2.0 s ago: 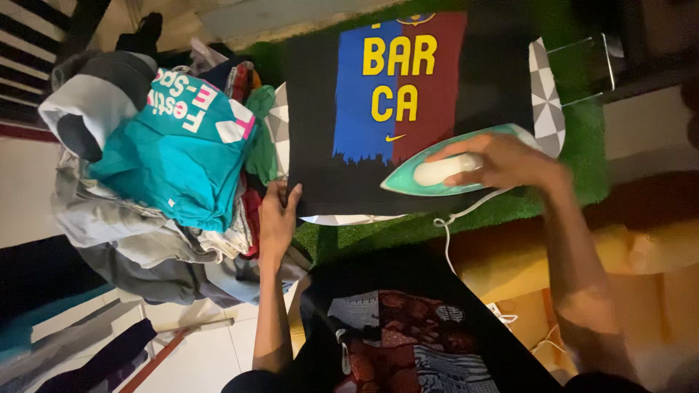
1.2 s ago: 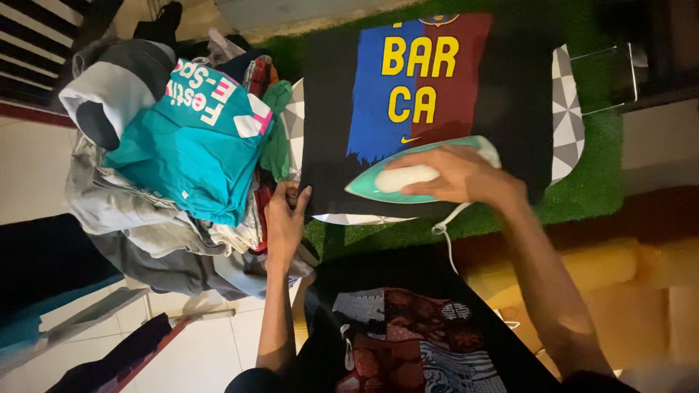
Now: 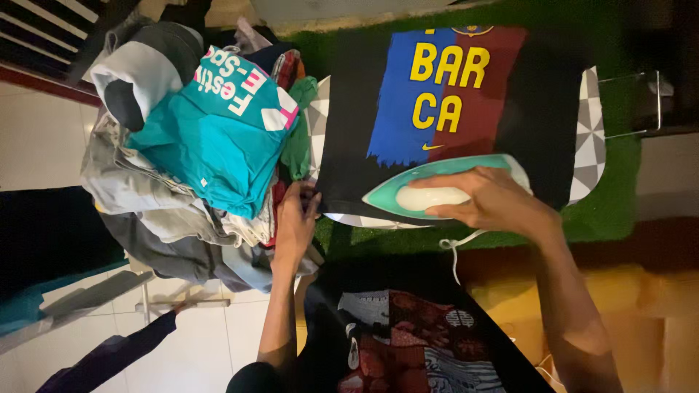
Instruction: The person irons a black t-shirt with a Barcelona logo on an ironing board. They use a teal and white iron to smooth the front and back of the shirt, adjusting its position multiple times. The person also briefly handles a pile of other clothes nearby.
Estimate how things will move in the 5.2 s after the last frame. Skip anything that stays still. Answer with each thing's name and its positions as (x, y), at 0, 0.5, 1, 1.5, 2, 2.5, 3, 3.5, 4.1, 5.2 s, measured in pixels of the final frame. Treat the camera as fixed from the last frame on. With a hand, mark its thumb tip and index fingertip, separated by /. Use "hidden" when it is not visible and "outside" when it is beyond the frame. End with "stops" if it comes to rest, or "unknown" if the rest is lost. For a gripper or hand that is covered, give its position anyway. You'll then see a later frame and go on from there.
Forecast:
teal and white iron: (446, 190) (408, 200) (406, 203) (423, 207) (451, 208) (515, 219) (613, 226) (558, 186) (564, 159) (551, 143)
left hand: (318, 196)/(314, 187) (313, 197)/(311, 189) (312, 198)/(311, 189) (312, 197)/(309, 188) (311, 197)/(310, 190) (312, 197)/(312, 193) (391, 187)/(386, 162) (455, 166)/(448, 131) (461, 168)/(456, 131) (439, 160)/(420, 129)
right hand: (428, 218)/(409, 187) (393, 220)/(381, 194) (396, 230)/(381, 205) (406, 234)/(389, 208) (432, 237)/(417, 201) (531, 242)/(521, 199) (635, 242)/(681, 211) (564, 170)/(586, 143) (570, 141)/(584, 118) (548, 129)/(550, 98)

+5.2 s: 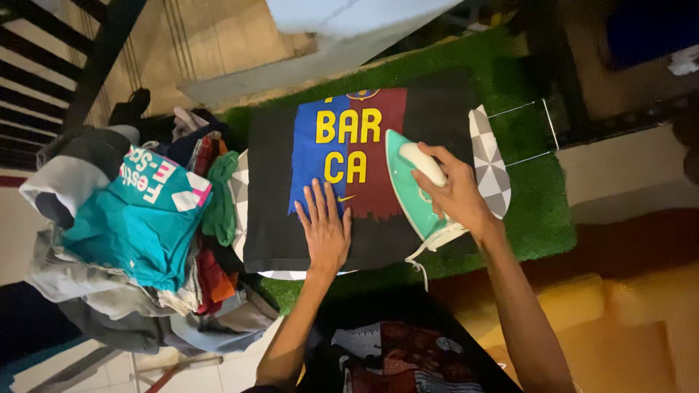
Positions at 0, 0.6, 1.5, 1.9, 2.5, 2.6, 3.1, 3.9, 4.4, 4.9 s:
teal and white iron: (423, 189) (417, 205) (381, 206) (361, 204) (336, 213) (337, 214) (339, 214) (279, 211) (275, 207) (272, 200)
left hand: (348, 210)/(324, 185) (338, 214)/(305, 189) (319, 218)/(281, 197) (298, 227)/(269, 206) (292, 230)/(261, 210) (292, 232)/(261, 210) (268, 232)/(248, 213) (254, 240)/(248, 244) stops
right hand: (414, 178)/(416, 149) (410, 206)/(398, 174) (378, 207)/(367, 172) (361, 212)/(348, 184) (333, 217)/(319, 192) (335, 219)/(319, 197) (340, 228)/(320, 207) (270, 205)/(264, 179) (268, 194)/(264, 169) (262, 187)/(262, 162)

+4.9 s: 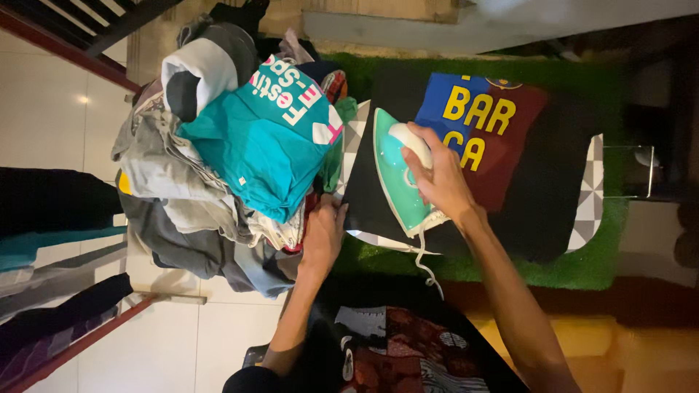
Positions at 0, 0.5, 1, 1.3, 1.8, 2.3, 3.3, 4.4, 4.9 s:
teal and white iron: (405, 171) (404, 175) (413, 216) (457, 234) (678, 219) (669, 198) (687, 199) (693, 194) (693, 194)
black Barcelona t-shirt: (471, 142) (471, 142) (471, 142) (471, 142) (471, 142) (471, 142) (471, 142) (460, 201) (456, 197)
left hand: (345, 207)/(336, 207) (344, 206)/(336, 207) (341, 205)/(334, 204) (338, 207)/(329, 205) (406, 205)/(393, 178) (433, 205)/(422, 182) (380, 187)/(356, 170) (361, 265)/(339, 251) (380, 138)/(360, 152)
right hand: (403, 154)/(407, 129) (399, 157)/(403, 131) (400, 205)/(396, 177) (454, 237)/(454, 194) (675, 214)/outside (671, 189)/(689, 164) (693, 193)/(698, 179) (543, 287)/(546, 281) (569, 178)/(565, 182)

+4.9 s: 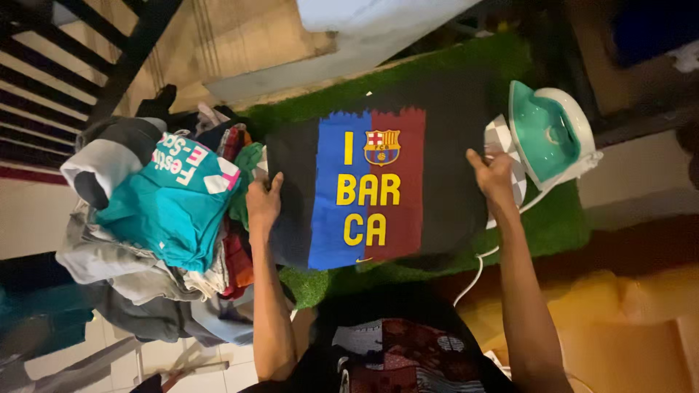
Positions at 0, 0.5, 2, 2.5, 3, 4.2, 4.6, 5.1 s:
black Barcelona t-shirt: (370, 202) (365, 238) (359, 234) (361, 239) (358, 232) stops
left hand: (281, 173)/(272, 190) (260, 259)/(251, 265) (319, 139)/(305, 121) (407, 120)/(402, 115) (423, 135)/(423, 124) (435, 150)/(432, 122) (433, 149)/(419, 115) (361, 126)/(354, 120)
right hand: (468, 151)/(472, 155) (466, 222)/(476, 202) (492, 167)/(498, 161) (485, 119)/(491, 115) (453, 138)/(456, 117) (456, 133)/(458, 108) (448, 136)/(459, 106) (444, 124)/(440, 109)

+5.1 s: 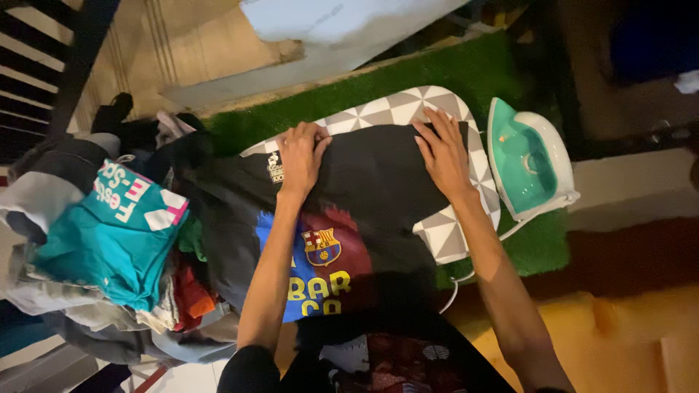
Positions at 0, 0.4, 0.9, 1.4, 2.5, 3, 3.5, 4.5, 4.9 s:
teal and white iron: (530, 160) (530, 160) (530, 160) (522, 161) (456, 176) (445, 167) (452, 168) (469, 176) (451, 173)
left hand: (330, 139)/(322, 133) (346, 162)/(337, 141) (362, 182)/(327, 143) (396, 157)/(397, 146) (357, 147)/(355, 129) (388, 125)/(385, 119) (388, 125)/(386, 125) (407, 126)/(408, 123) (376, 131)/(372, 122)
right hand: (419, 138)/(415, 122) (421, 140)/(418, 119) (417, 153)/(427, 121) (525, 150)/(558, 122) (449, 184)/(447, 152) (432, 167)/(434, 144) (444, 161)/(451, 136) (465, 183)/(462, 153) (438, 168)/(442, 142)

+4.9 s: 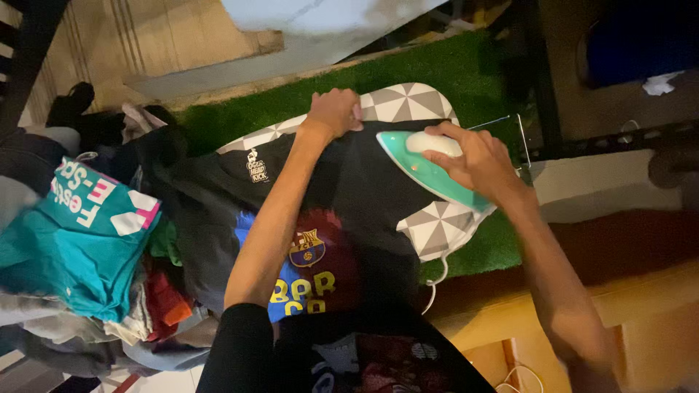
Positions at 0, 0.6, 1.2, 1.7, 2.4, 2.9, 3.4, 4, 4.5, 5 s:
teal and white iron: (437, 165) (434, 167) (428, 166) (436, 177) (507, 160) (456, 170) (445, 169) (455, 169) (470, 180) (467, 191)
left hand: (359, 124)/(356, 116) (351, 120)/(351, 122) (351, 119)/(352, 119) (351, 116)/(350, 111) (426, 229)/(438, 192) (391, 229)/(390, 209) (384, 237)/(385, 218) (383, 236)/(383, 218) (382, 214)/(381, 208) (415, 107)/(413, 101)
right hand: (424, 160)/(427, 134) (424, 169)/(420, 144) (416, 169)/(412, 143) (428, 187)/(415, 160) (505, 151)/(514, 121) (449, 171)/(443, 140) (437, 183)/(425, 156) (449, 190)/(434, 161) (468, 178)/(460, 151) (464, 166)/(473, 144)

